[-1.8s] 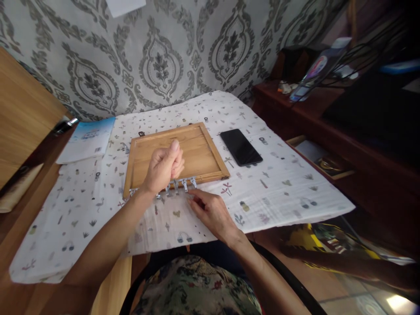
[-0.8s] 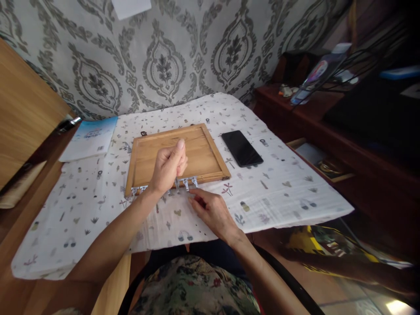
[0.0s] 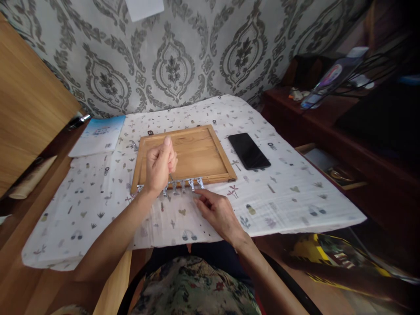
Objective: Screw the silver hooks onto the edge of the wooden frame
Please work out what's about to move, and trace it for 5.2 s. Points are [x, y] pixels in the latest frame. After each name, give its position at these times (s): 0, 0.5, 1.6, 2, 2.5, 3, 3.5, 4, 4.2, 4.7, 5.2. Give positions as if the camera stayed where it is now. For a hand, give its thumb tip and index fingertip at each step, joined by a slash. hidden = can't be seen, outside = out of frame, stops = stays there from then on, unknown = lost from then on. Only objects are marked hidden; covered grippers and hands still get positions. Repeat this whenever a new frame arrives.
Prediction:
left hand: [174, 134]/[164, 163] [181, 138]/[167, 165] [167, 135]/[162, 167] [167, 139]/[158, 169] [155, 135]/[153, 166] [153, 134]/[152, 165] unknown

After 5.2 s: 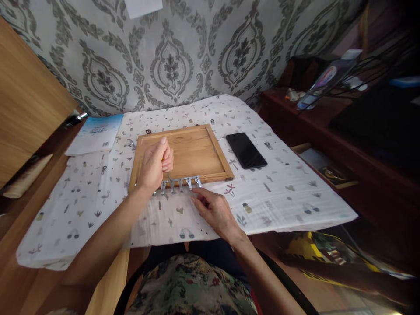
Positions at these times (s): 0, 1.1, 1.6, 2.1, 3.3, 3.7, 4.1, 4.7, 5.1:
yellow and black screwdriver: [166, 172] [153, 171] [152, 172] [152, 171] [155, 174] [155, 175] [156, 177] [152, 176] [144, 176]
left hand: [172, 133]/[163, 160] [148, 127]/[144, 157] [144, 128]/[142, 159] [145, 127]/[142, 159] [153, 132]/[145, 163] [154, 134]/[147, 165] [159, 139]/[148, 168] [148, 136]/[142, 166] [143, 138]/[136, 166]

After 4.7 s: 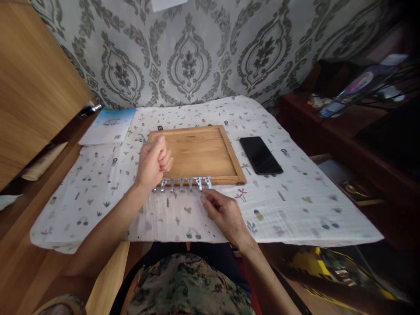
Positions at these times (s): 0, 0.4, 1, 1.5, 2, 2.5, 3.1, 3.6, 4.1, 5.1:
yellow and black screwdriver: [166, 172] [159, 172] [159, 172] [155, 172] [157, 173] [156, 177] [143, 174] [142, 173] [144, 174] [148, 165]
left hand: [168, 131]/[156, 161] [162, 133]/[150, 161] [166, 137]/[152, 162] [156, 131]/[147, 160] [159, 134]/[148, 164] [172, 147]/[154, 166] [143, 132]/[136, 161] [139, 128]/[134, 161] [149, 138]/[139, 165] [151, 131]/[151, 150]

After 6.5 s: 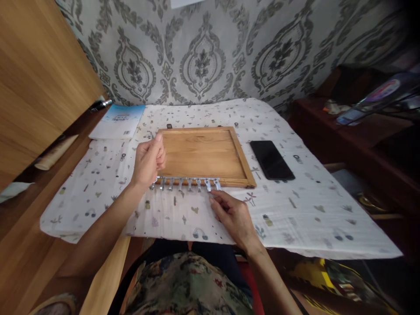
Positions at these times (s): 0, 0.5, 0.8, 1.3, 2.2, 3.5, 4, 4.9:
yellow and black screwdriver: [159, 171] [155, 172] [165, 162] [164, 173] [161, 172] [155, 168] [147, 168] [150, 158]
left hand: [167, 130]/[154, 159] [164, 137]/[146, 157] [172, 138]/[169, 153] [171, 134]/[157, 159] [173, 138]/[159, 158] [166, 133]/[151, 157] [153, 133]/[141, 156] [155, 132]/[153, 147]
right hand: [212, 199]/[207, 194] [212, 199]/[207, 194] [211, 199]/[207, 194] [211, 199]/[206, 194] [211, 198]/[207, 194] [168, 191]/[162, 187] stops

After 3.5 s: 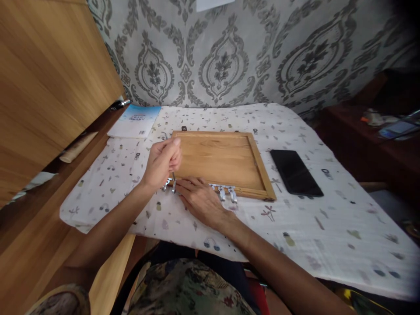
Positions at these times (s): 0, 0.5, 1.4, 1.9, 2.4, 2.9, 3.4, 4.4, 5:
yellow and black screwdriver: [173, 172] [163, 171] [166, 161] [165, 171] [165, 165] [165, 168] [166, 167] [165, 169] [162, 171]
left hand: [187, 138]/[168, 160] [173, 137]/[158, 158] [174, 136]/[170, 150] [175, 137]/[160, 158] [170, 128]/[165, 151] [174, 127]/[159, 154] [170, 125]/[166, 151] [175, 126]/[161, 154] [166, 128]/[155, 155]

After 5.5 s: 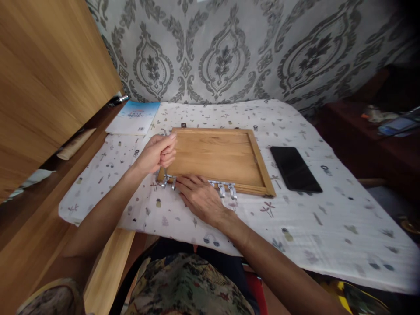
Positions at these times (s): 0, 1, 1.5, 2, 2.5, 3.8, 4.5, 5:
yellow and black screwdriver: [165, 169] [160, 167] [160, 166] [162, 167] [164, 168] [165, 169] [166, 166] [176, 150]
left hand: [180, 132]/[161, 153] [160, 126]/[150, 152] [155, 126]/[148, 151] [160, 127]/[151, 153] [174, 132]/[158, 153] [180, 131]/[159, 152] [177, 125]/[161, 147] [198, 146]/[177, 163]

